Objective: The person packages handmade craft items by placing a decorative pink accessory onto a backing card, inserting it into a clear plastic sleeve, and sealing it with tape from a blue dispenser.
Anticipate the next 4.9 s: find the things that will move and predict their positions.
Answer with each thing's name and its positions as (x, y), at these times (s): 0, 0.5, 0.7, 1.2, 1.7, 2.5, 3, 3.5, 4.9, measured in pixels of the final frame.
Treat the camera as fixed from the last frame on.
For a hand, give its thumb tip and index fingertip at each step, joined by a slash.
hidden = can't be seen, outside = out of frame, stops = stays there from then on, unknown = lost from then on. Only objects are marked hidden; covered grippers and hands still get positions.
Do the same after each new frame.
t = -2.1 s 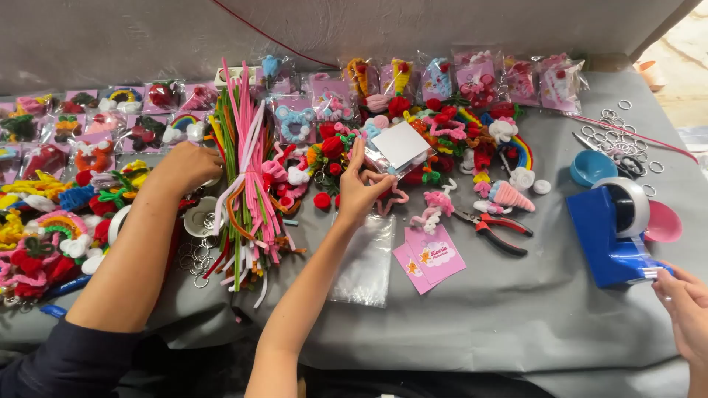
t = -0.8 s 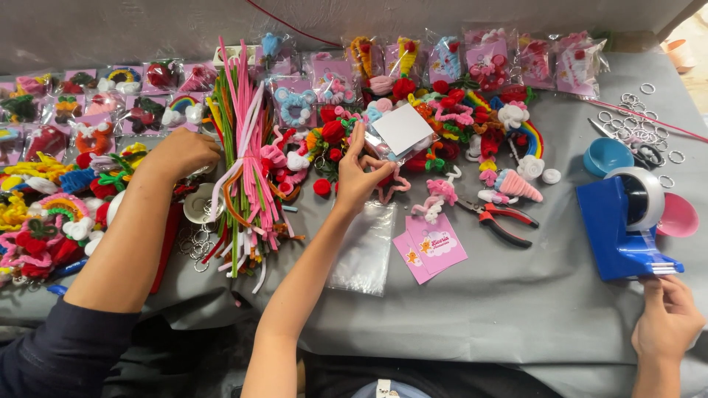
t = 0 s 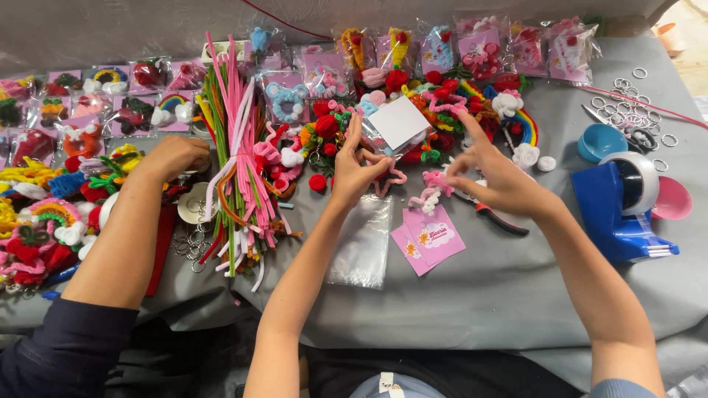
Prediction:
strip of clear tape: (454, 166) (376, 112) hidden hidden hidden hidden hidden hidden hidden
left hand: (187, 164)/(198, 164) (328, 183)/(339, 161) (391, 159)/(359, 110) (392, 159)/(358, 112) (391, 160)/(359, 110) (392, 160)/(361, 110) (387, 161)/(363, 114) (381, 144)/(360, 114) (374, 136)/(369, 135)
right hand: (446, 185)/(459, 109) (384, 130)/(362, 85) (373, 128)/(355, 89) (394, 120)/(351, 100) (383, 138)/(374, 105) (383, 142)/(370, 104) (379, 145)/(392, 91) (377, 131)/(369, 110) (543, 335)/(538, 337)

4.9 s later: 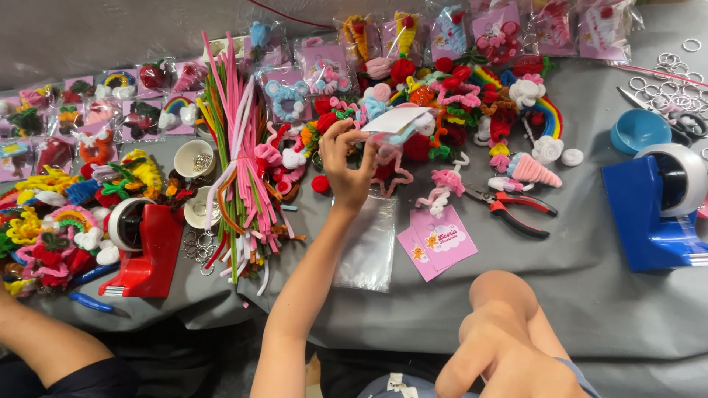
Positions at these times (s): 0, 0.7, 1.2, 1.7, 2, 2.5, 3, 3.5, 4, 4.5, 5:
bagged rainbow and cloud charm with backing card: (395, 124) (343, 110) (371, 154) (371, 162) (368, 161) (365, 150) (364, 143) (316, 74) (357, 16) (365, 45) (365, 36)
left hand: (372, 138)/(366, 137) (314, 130)/(317, 130) (341, 127)/(343, 128) (350, 135)/(357, 152) (351, 136)/(351, 154) (326, 136)/(345, 136) (325, 131)/(345, 136) (292, 99)/(302, 93) (333, 16)/(340, 5) (339, 37)/(346, 33) (331, 22)/(320, 13)
right hand: outside (405, 99)/(405, 95) (377, 119)/(361, 117) (375, 119)/(386, 143) (372, 125)/(381, 146) (386, 114)/(379, 130) (391, 112)/(381, 121) (387, 113)/(390, 99) (386, 116)/(385, 104) stops

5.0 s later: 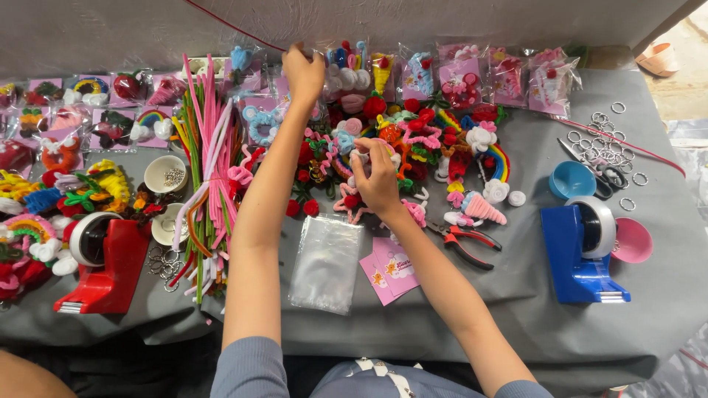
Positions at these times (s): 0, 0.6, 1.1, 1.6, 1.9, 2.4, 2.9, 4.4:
clear plastic sleeve: (327, 264) (327, 264) (329, 266) (318, 217) (338, 144) (351, 149) (329, 155) (335, 167)
pink printed backing card: (398, 265) (398, 265) (398, 265) (398, 265) (398, 265) (398, 265) (398, 265) (423, 251)
left hand: (313, 55)/(303, 44) (337, 198)/(320, 179) (346, 253)/(328, 227) (312, 234)/(326, 194) (309, 139)/(343, 118) (322, 145)/(337, 133) (333, 152)/(333, 142) (338, 185)/(343, 184)
right hand: (354, 156)/(355, 142) (355, 160)/(356, 150) (352, 160)/(351, 150) (350, 159)/(353, 151) (351, 157)/(353, 147) (365, 140)/(371, 129) (400, 278)/(425, 263) (433, 262)/(435, 225)

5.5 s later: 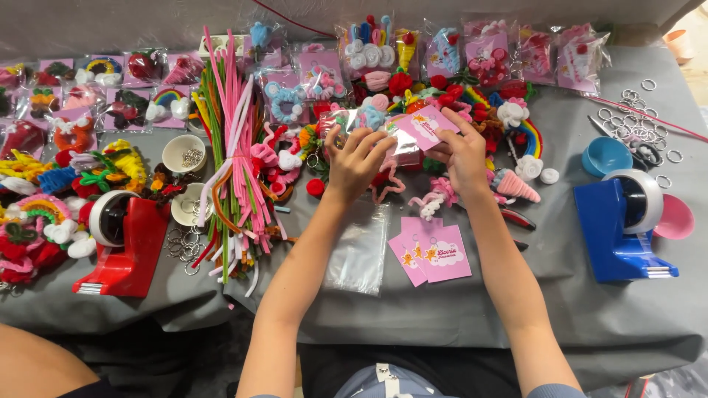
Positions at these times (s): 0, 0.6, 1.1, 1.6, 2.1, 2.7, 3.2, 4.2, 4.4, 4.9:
clear plastic sleeve: (371, 135) (378, 136) (402, 120) (403, 117) (406, 126) (410, 135) (404, 141) (394, 134) (387, 119) (395, 129)
pink printed backing card: (427, 128) (415, 133) (427, 119) (425, 116) (410, 126) (406, 135) (392, 141) (379, 134) (373, 126) (384, 136)
left hand: (383, 141)/(393, 139) (394, 147)/(400, 140) (385, 138)/(362, 109) (373, 127)/(367, 111) (384, 141)/(380, 126) (391, 150)/(387, 138) (393, 159)/(389, 156) (389, 150)/(381, 151) (386, 137)/(382, 138) (396, 146)/(392, 141)
right hand: (438, 132)/(445, 107) (426, 131)/(435, 117) (446, 124)/(458, 112) (446, 127)/(445, 118) (437, 134)/(436, 125) (425, 134)/(428, 126) (413, 142)/(414, 134) (427, 129)/(428, 128) (441, 123)/(440, 115) (423, 137)/(427, 133)

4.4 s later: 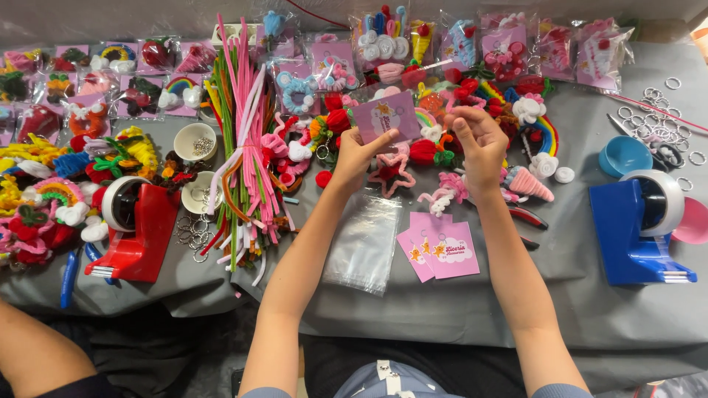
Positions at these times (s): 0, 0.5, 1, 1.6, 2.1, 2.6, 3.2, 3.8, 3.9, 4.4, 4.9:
clear plastic sleeve: (400, 111) (408, 121) (372, 94) (382, 100) (385, 98) (381, 86) (381, 102) (375, 100) stops
pink printed backing card: (386, 118) (396, 129) (366, 105) (378, 112) (379, 110) (378, 98) (374, 113) (369, 110) stops
pink pipe-cleaner ring charm with ears: (274, 144) (274, 144) (274, 144) (273, 148) (294, 147) (361, 141) (491, 87) (419, 113) (412, 121) (417, 122) (419, 122)
left hand: (399, 129)/(394, 130) (408, 139)/(404, 134) (358, 110)/(360, 105) (367, 116)/(367, 113) (369, 117)/(366, 113) (367, 127)/(359, 117) (365, 118)/(365, 108) (362, 116)/(359, 110) (361, 116)/(357, 111) (361, 115)/(357, 108) (367, 116)/(361, 109)
right hand: (456, 116)/(455, 108) (437, 130)/(441, 126) (443, 129)/(448, 127) (296, 185)/(282, 173) (290, 130)/(283, 132) (365, 104)/(342, 92) (527, 74)/(508, 72) (402, 131)/(423, 111) (394, 136)/(418, 110) (383, 135)/(399, 115) (384, 128)/(394, 114)

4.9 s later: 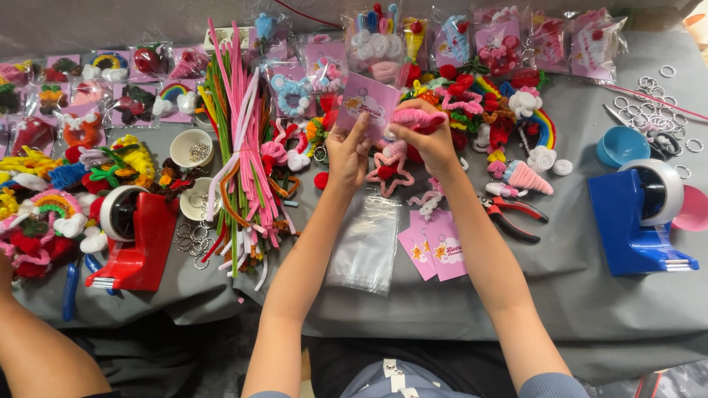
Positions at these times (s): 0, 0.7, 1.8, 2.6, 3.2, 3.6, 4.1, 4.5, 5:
clear plastic sleeve: (374, 94) (388, 111) (395, 122) (401, 123) (405, 128) (392, 120) (400, 129) stops
pink printed backing card: (367, 106) (374, 115) (378, 125) (385, 128) (387, 133) (368, 125) (381, 130) stops
pink pipe-cleaner ring charm with ears: (418, 118) (479, 73) (427, 115) (431, 115) (412, 125) (396, 119) (405, 125) stops
left hand: (366, 115)/(359, 108) (377, 121)/(371, 114) (385, 128)/(379, 121) (386, 132)/(381, 133) (410, 145)/(398, 138) (383, 128)/(374, 123) (394, 136)/(385, 130) (383, 124)/(382, 131) (371, 121)/(376, 137)
right hand: (383, 126)/(393, 111) (463, 86)/(467, 79) (441, 111)/(434, 100) (431, 120)/(440, 103) (420, 121)/(428, 110) (455, 97)/(453, 93) (422, 139)/(422, 126) (426, 124)/(428, 122) (425, 137)/(430, 131)

